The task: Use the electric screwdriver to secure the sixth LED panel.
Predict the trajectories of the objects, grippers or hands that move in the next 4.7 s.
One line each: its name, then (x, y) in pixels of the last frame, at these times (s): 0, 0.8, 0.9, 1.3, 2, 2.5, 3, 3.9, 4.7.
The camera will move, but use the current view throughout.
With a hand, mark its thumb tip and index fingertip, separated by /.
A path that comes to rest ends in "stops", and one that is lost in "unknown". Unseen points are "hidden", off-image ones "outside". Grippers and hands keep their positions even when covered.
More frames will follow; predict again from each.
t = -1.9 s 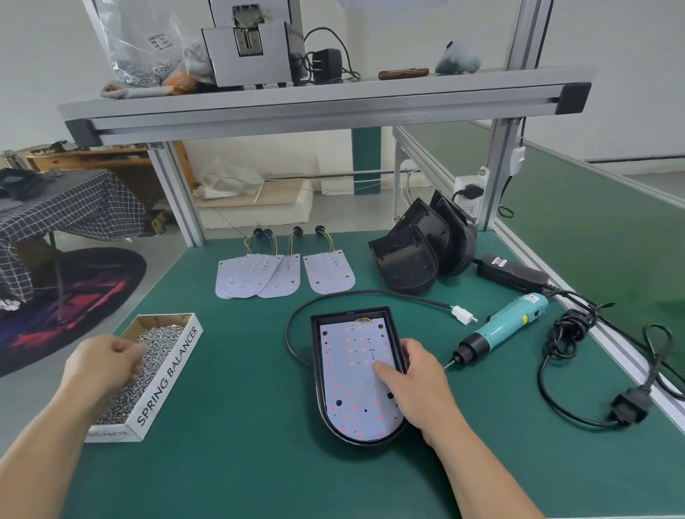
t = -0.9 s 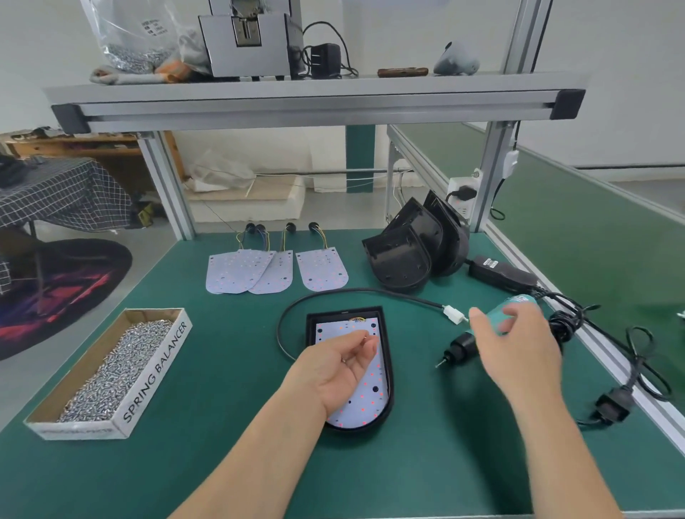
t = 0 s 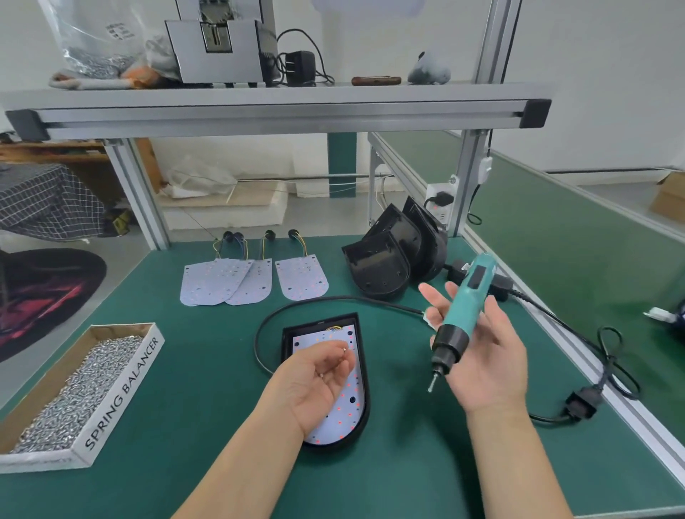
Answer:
teal electric screwdriver: (464, 310) (479, 270) (479, 265) (466, 267) (462, 270) (471, 264) (440, 258) (408, 256) (466, 277)
black lamp with LED panel and cable: (342, 391) (342, 391) (342, 391) (342, 391) (342, 391) (342, 391) (336, 380) stops
left hand: (345, 357)/(349, 352) (357, 353)/(365, 353) (357, 352)/(365, 353) (356, 352)/(364, 354) (358, 353)/(364, 353) (347, 346)/(356, 343) (354, 360)/(334, 361) (352, 361)/(341, 355) (353, 361)/(342, 364)
right hand: (480, 295)/(447, 288) (442, 250)/(451, 260) (441, 246)/(449, 257) (428, 247)/(432, 259) (425, 254)/(429, 268) (435, 247)/(439, 260) (407, 249)/(412, 261) (378, 251)/(386, 266) (431, 253)/(431, 269)

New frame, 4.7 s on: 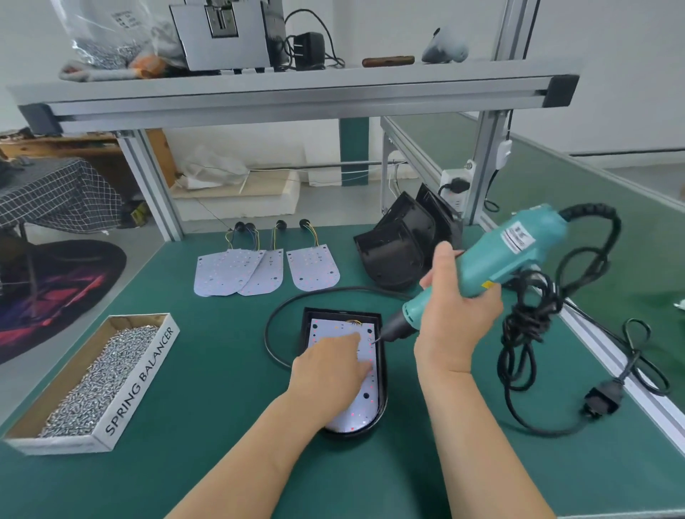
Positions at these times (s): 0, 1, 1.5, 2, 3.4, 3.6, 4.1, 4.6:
teal electric screwdriver: (483, 269) hidden hidden (531, 312) (423, 296) (419, 296) (399, 296) (385, 290)
black lamp with LED panel and cable: (345, 371) (357, 385) (357, 385) (357, 385) (343, 368) (343, 367) (340, 369) (333, 370)
small silver screw: hidden (360, 349) (370, 355) (373, 357) (339, 408) (339, 407) (339, 405) (335, 409)
left hand: (365, 353)/(353, 356) (354, 348)/(366, 350) (363, 366)/(371, 358) (371, 370)/(371, 359) (328, 369)/(312, 383) stops

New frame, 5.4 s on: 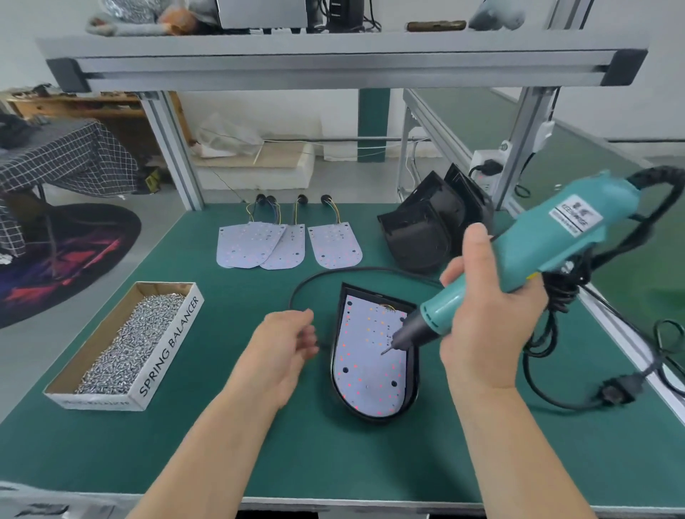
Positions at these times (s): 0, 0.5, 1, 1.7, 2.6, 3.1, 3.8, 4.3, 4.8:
teal electric screwdriver: (519, 257) (545, 236) (577, 212) (560, 211) (423, 211) (404, 214) (385, 215) (433, 203) (552, 308)
small silver screw: hidden hidden (382, 318) (389, 318) (354, 308) (350, 306) hidden hidden hidden
left hand: (311, 314)/(308, 322) (352, 306)/(364, 308) (383, 328)/(391, 316) (386, 328)/(388, 321) (357, 329)/(346, 339) (357, 330)/(346, 339) (357, 332)/(347, 339) (359, 333)/(352, 337) (357, 333)/(346, 336)

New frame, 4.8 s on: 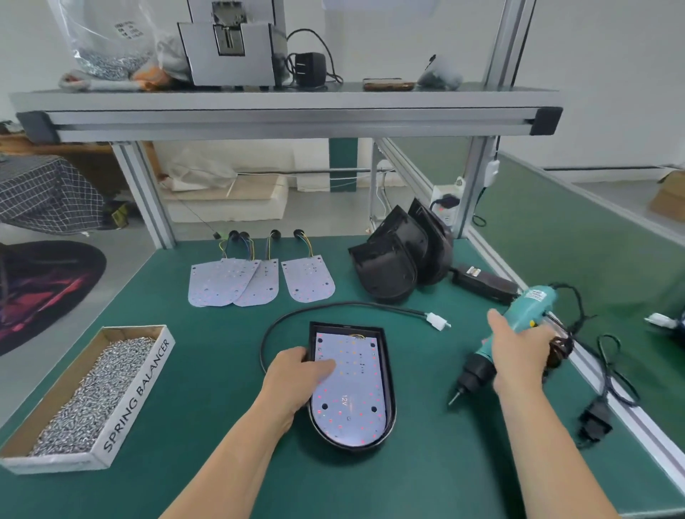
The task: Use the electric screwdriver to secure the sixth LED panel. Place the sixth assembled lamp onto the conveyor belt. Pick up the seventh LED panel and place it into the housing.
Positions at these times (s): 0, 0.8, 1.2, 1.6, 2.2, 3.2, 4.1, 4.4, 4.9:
teal electric screwdriver: (511, 331) (488, 349) stops
black lamp with LED panel and cable: (351, 384) (341, 377) (373, 367) (478, 339) outside outside hidden hidden hidden
black plastic lamp housing: (382, 268) (382, 268) (382, 268) (382, 268) (382, 268) (382, 268) (382, 268) (382, 268) (380, 314)
left hand: (332, 367)/(322, 370) (307, 356)/(294, 376) (349, 343)/(357, 346) (361, 322)/(364, 343) (352, 350)/(352, 356) (365, 353)/(366, 362) (346, 350)/(353, 351) (376, 306)/(380, 271) (331, 346)/(357, 349)
right hand: (492, 309)/(519, 318) (400, 347)/(398, 343) (382, 384)/(372, 367) (492, 361)/(486, 339) outside outside (370, 320)/(384, 288) (400, 320)/(418, 299) (388, 317)/(414, 290)

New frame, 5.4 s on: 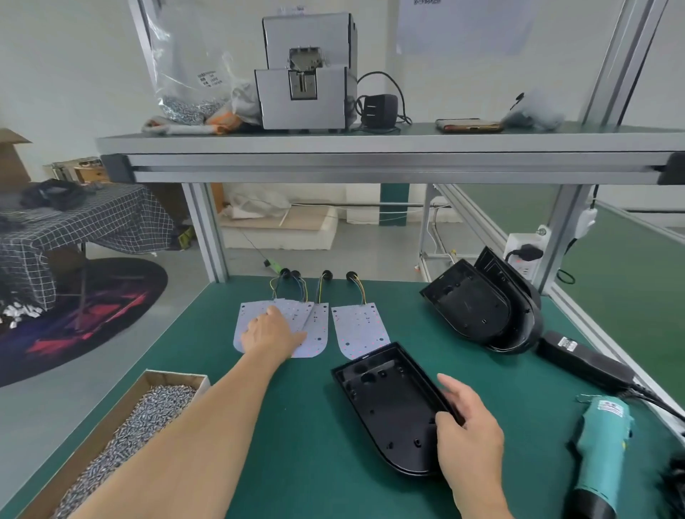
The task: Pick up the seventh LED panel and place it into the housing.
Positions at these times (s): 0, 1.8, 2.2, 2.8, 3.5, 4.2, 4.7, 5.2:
black plastic lamp housing: (398, 409) (322, 498) (322, 498) (322, 498) (322, 498) (384, 454) outside (399, 487)
white LED panel with cable: (283, 322) outside outside (394, 295) (342, 448) (385, 442) (407, 443) (352, 434)
left hand: (301, 336)/(272, 316) outside/(479, 515) outside (369, 287)/(371, 254) (314, 446)/(321, 442) (354, 421)/(379, 413) (361, 413)/(385, 382) (300, 396)/(338, 379)
right hand: (442, 421)/(433, 376) (469, 373)/(439, 336) unknown

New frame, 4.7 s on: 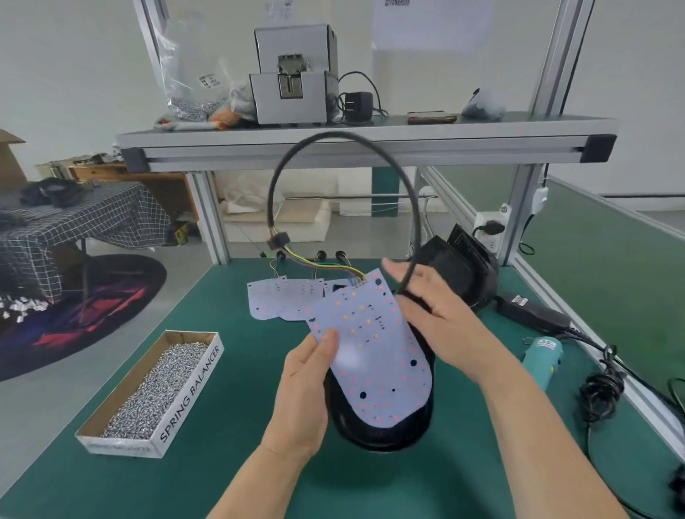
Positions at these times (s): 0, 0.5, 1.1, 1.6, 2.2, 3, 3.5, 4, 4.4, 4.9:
black plastic lamp housing: (377, 385) (362, 364) (351, 386) (339, 376) (342, 378) (337, 374) (366, 392) (364, 391) (355, 383) (335, 381)
white LED panel with cable: (372, 349) (334, 350) (311, 383) (307, 373) (327, 389) (340, 396) (321, 403) (318, 401) (309, 414) (338, 374)
left hand: (339, 328)/(357, 310) (294, 321)/(323, 314) (277, 337)/(306, 328) (275, 337)/(301, 324) (301, 341)/(323, 332) (324, 357)/(348, 359) (302, 352)/(326, 355) (304, 354)/(320, 351) (297, 355)/(316, 367) (304, 327)/(325, 327)
right hand: (391, 298)/(377, 268) (384, 297)/(373, 335) (375, 240)/(366, 228) (347, 298)/(356, 294) (347, 327)/(357, 328) (347, 325)/(336, 320) (367, 293)/(343, 323) (365, 282)/(342, 333) (376, 276)/(358, 310) (369, 334)/(365, 304)

